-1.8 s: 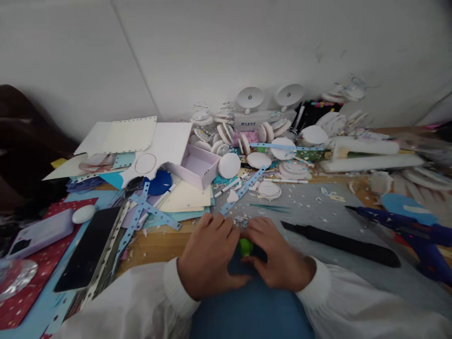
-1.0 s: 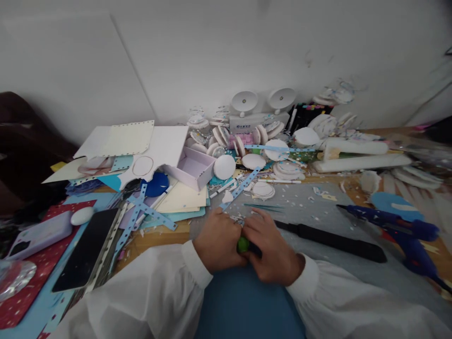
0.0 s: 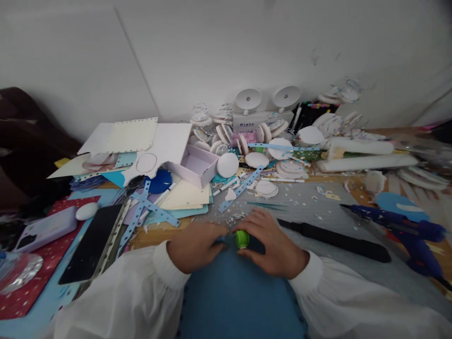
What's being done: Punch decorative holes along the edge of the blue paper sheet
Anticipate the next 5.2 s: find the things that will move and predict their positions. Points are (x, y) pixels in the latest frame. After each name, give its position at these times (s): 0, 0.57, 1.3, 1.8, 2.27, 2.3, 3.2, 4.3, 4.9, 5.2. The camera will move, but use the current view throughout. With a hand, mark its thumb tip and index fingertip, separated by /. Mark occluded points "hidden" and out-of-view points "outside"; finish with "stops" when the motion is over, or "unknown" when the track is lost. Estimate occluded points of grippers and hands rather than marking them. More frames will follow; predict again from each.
green craft hole punch: (242, 239) (238, 247) (238, 253) (238, 253) (238, 253) (238, 253) (238, 251) stops
teal tweezers: (267, 204) (264, 208) (260, 215) (261, 225) (264, 221) (267, 217) (262, 216) (265, 233) (265, 226) (285, 219)
left hand: (221, 244)/(223, 244) (242, 258)/(237, 242) (241, 260)/(239, 242) (241, 260)/(239, 242) (241, 258)/(239, 242) (241, 258)/(239, 241) (240, 259)/(238, 241) (241, 259)/(239, 239) (243, 256)/(239, 241) (240, 259)/(237, 244)
right hand: (238, 251)/(234, 234) (249, 232)/(247, 219) (259, 210)/(260, 212) (251, 226)/(262, 230) (258, 215)/(268, 220) (260, 213)/(269, 217) (257, 220)/(258, 214) (256, 234)/(256, 235) (262, 224)/(263, 225) (278, 220)/(281, 221)

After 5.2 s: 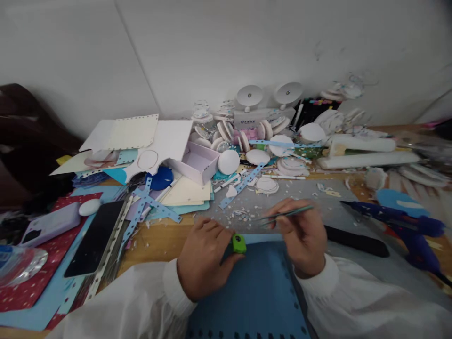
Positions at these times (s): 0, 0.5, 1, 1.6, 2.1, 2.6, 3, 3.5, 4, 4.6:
green craft hole punch: (239, 244) (238, 259) (238, 243) (241, 242) (242, 243) (244, 245) (245, 245) (245, 242) (242, 240) (241, 240)
blue paper sheet: (247, 287) (247, 294) (243, 297) (231, 290) (237, 290) (238, 294) (245, 299) (244, 295) (240, 292) (238, 289)
teal tweezers: (286, 215) (276, 188) (293, 197) stops
left hand: (241, 253)/(238, 238) (242, 271)/(239, 253) (245, 258)/(233, 240) (220, 241)/(223, 252) (221, 241)/(228, 250) (223, 243)/(227, 251) (248, 266)/(235, 243) (248, 253)/(239, 239) (230, 245)/(228, 238) (231, 250)/(230, 238)
right hand: (279, 215)/(282, 215) (280, 191)/(285, 178) (240, 254)/(232, 238) (242, 256)/(234, 236) (241, 257)/(237, 243) (243, 255)/(239, 244) (245, 254)/(242, 247) (250, 247)/(245, 243) (240, 248)/(237, 236) (238, 247)/(232, 231)

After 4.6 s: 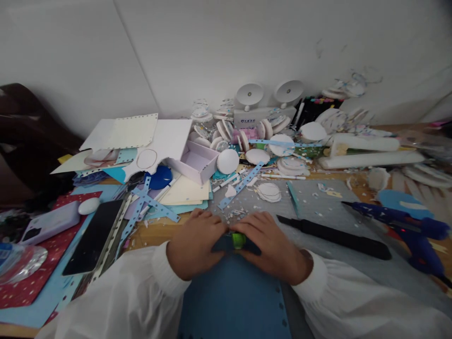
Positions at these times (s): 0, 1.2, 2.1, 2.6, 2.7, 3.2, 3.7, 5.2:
green craft hole punch: (238, 240) (237, 232) (241, 232) (244, 234) (245, 234) (242, 237) (243, 238) (238, 235)
blue paper sheet: (234, 289) (234, 285) (227, 284) (228, 283) (228, 283) (229, 288) (230, 286) (225, 277)
left hand: (228, 250)/(227, 238) (240, 250)/(228, 237) (219, 231)/(223, 239) (221, 234)/(226, 240) (222, 234)/(228, 238) (252, 257)/(234, 235) (250, 251)/(236, 234) (226, 238)/(224, 232)
right hand: (236, 247)/(230, 231) (237, 242)/(234, 227) (238, 246)/(233, 225) (241, 244)/(239, 234) (242, 242)/(239, 233) (244, 245)/(239, 237) (248, 244)/(239, 237) (236, 242)/(232, 231)

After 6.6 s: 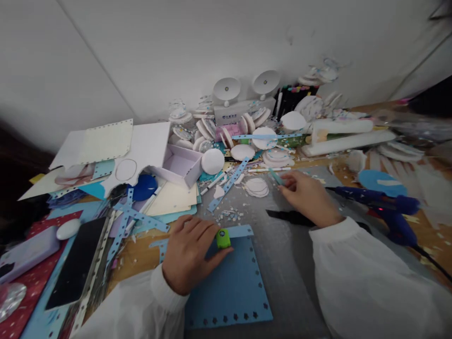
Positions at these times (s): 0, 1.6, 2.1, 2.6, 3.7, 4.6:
blue paper sheet: (220, 279) (216, 272) (218, 271) (222, 273) (225, 287) (224, 284)
teal tweezers: (278, 180) (250, 254) (254, 254) hidden (261, 257) (261, 250)
left hand: (231, 245)/(224, 231) (223, 244)/(218, 234) (223, 243)/(220, 234) (224, 245)/(220, 234) stops
right hand: (282, 186)/(281, 181) (243, 254)/(230, 241) (241, 246)/(231, 246) unknown

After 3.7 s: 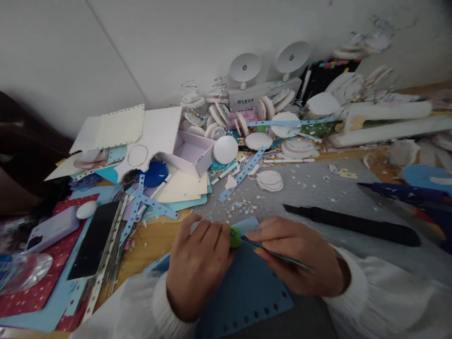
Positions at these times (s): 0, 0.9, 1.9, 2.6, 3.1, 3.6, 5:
green craft hole punch: (234, 237) (233, 235) (232, 238) (234, 246) (236, 247) (237, 249) (230, 247)
blue paper sheet: (235, 282) (234, 278) (232, 277) (230, 282) (230, 283) (232, 284) (224, 286)
teal tweezers: (278, 254) (278, 247) (276, 223) (266, 226) (271, 227) (264, 223) (263, 199)
left hand: (235, 238)/(230, 230) (235, 234)/(230, 229) (231, 235)/(230, 230) (232, 241)/(235, 236) (235, 243)/(236, 236) (234, 241)/(237, 236) (234, 262)/(233, 240)
right hand: (261, 251)/(258, 255) (262, 244)/(256, 247) (265, 226)/(269, 223) (261, 228)/(264, 229) (264, 230)/(266, 229) (258, 221)/(263, 226) (259, 198)/(262, 199)

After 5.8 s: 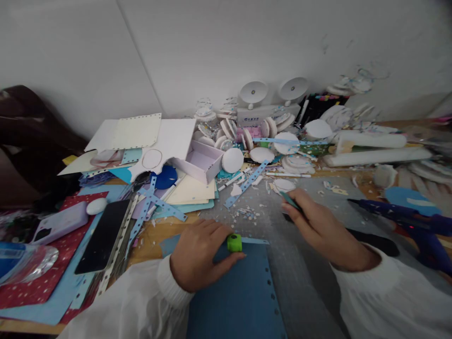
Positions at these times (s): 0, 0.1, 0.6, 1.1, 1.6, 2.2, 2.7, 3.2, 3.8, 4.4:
green craft hole punch: (234, 243) (233, 241) (241, 234) (250, 235) (251, 238) (253, 235) (252, 234) (253, 235) (252, 234) (251, 228)
blue paper sheet: (227, 292) (225, 291) (230, 286) (231, 276) (230, 278) (232, 280) (232, 279) (234, 287) (233, 281) (232, 280)
left hand: (244, 255)/(235, 239) (242, 250)/(232, 239) (249, 236)/(237, 244) (238, 234)/(239, 244) (235, 235)/(237, 245) (239, 233)/(239, 242) (239, 232)/(240, 240) (266, 263)/(246, 236) (263, 259)/(247, 235) (261, 255)/(243, 233)
right hand: (285, 204)/(285, 209) (285, 204)/(283, 206) (243, 255)/(235, 231) (249, 247)/(245, 228) (245, 251)/(246, 235) (246, 247)/(245, 235) (250, 244)/(248, 234) (252, 242)/(248, 233) (253, 241)/(247, 233) (250, 237)/(244, 228)

